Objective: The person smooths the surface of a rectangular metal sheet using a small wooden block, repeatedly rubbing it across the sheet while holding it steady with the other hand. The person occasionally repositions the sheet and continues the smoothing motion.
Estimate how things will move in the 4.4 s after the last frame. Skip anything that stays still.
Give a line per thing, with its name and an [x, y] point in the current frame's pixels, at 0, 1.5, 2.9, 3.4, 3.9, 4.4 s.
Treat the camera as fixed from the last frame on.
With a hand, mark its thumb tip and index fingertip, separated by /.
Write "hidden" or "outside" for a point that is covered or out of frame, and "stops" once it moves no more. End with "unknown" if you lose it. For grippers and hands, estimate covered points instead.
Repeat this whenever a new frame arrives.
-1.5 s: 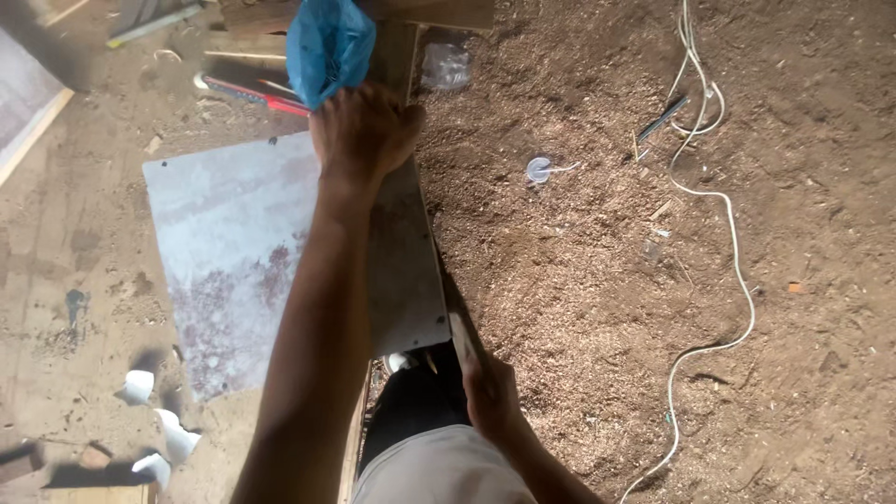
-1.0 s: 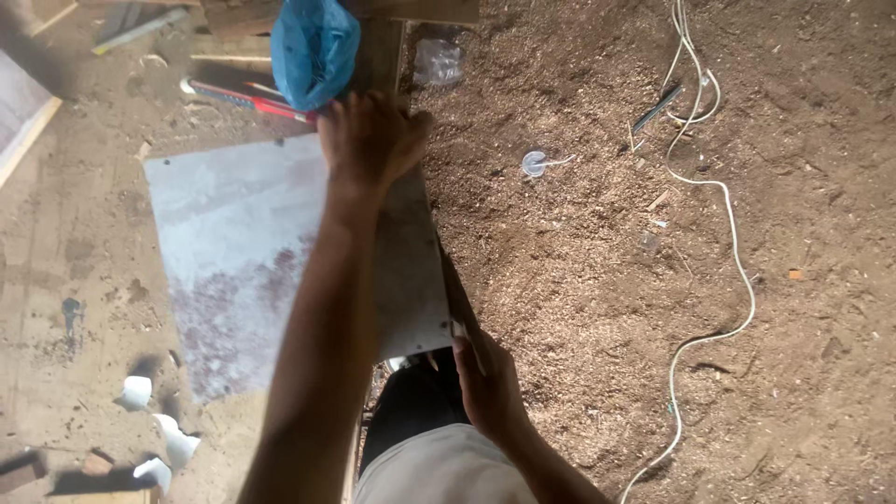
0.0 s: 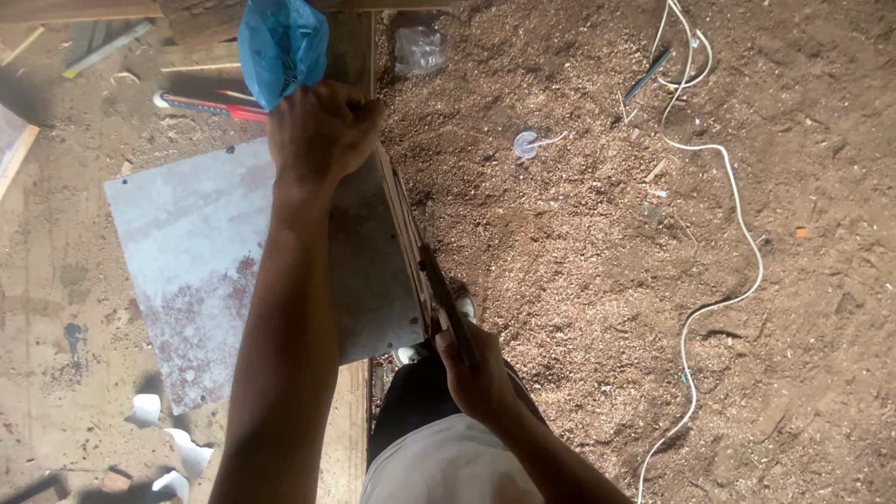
rectangular gray metal sheet: [266, 262] [270, 267] [217, 297] [246, 266] stops
narrow wooden block tool: [444, 300] [448, 317] [410, 239] [411, 225] [411, 236] [412, 226]
left hand: [378, 108]/[363, 111] [385, 118]/[373, 121] [355, 163]/[335, 178] [378, 161]/[343, 130] [359, 216]/[259, 213] [350, 249]/[264, 278]
right hand: [443, 331]/[442, 346] [444, 348]/[446, 366] [416, 253]/[439, 248] [422, 225]/[412, 209] [427, 225]/[409, 218] [421, 211]/[416, 201]

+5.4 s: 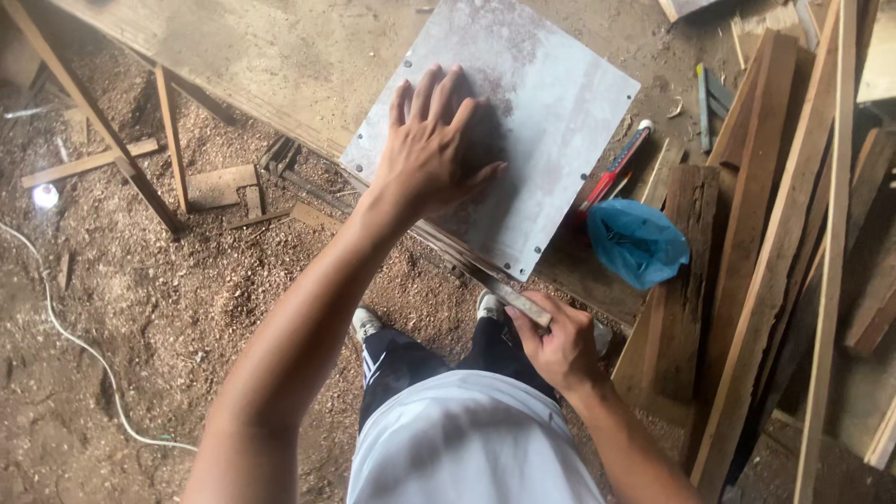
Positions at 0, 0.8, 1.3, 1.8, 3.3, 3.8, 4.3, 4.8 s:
narrow wooden block tool: [507, 293] [491, 287] [505, 286] [524, 308] [564, 324] [560, 306] [558, 324] [555, 306]
left hand: [499, 170]/[467, 95] [545, 227]/[572, 142] [547, 232]/[576, 147] [542, 234]/[580, 149] [547, 239]/[578, 146] [551, 239]/[586, 144] [547, 244]/[582, 152] [535, 205]/[590, 139]
right hand: [511, 307]/[520, 297] [514, 305]/[522, 302] [518, 303]/[518, 298] [530, 324]/[530, 312] [556, 335]/[565, 337] [562, 327]/[573, 327] [564, 343]/[575, 342] [556, 322]/[564, 313]

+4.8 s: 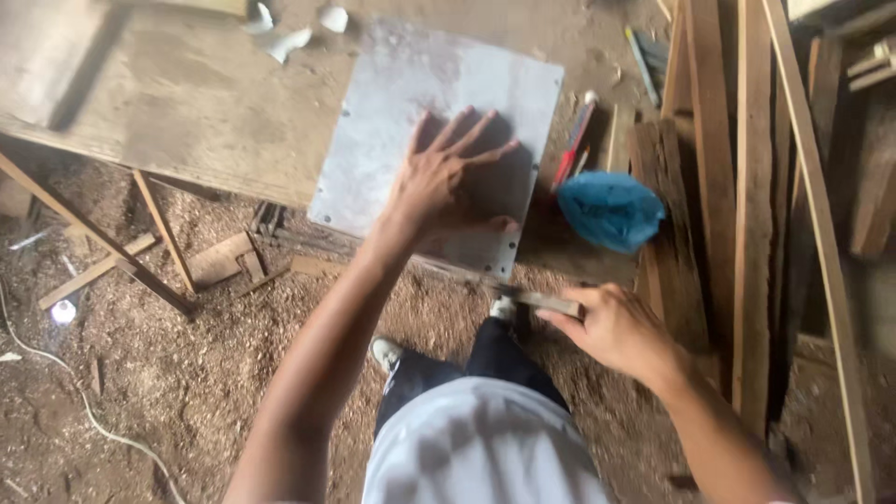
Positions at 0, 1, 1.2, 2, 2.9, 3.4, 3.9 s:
rectangular gray metal sheet: [435, 147] [443, 151] [435, 137] [449, 148] [453, 143] stops
narrow wooden block tool: [538, 300] [549, 311] [508, 288] [554, 305] [530, 297] [536, 304] [506, 293]
left hand: [493, 210]/[523, 138] [512, 239]/[519, 148] [508, 239]/[518, 146] [523, 235]/[526, 143] [555, 225]/[538, 124] [554, 235]/[552, 133] [550, 231]/[547, 131]
right hand: [541, 315]/[549, 305] [554, 324]/[569, 328] [519, 307]/[527, 301] [556, 323]/[555, 316] [536, 320]/[565, 318] [533, 314]/[537, 305] [513, 305]/[532, 302]

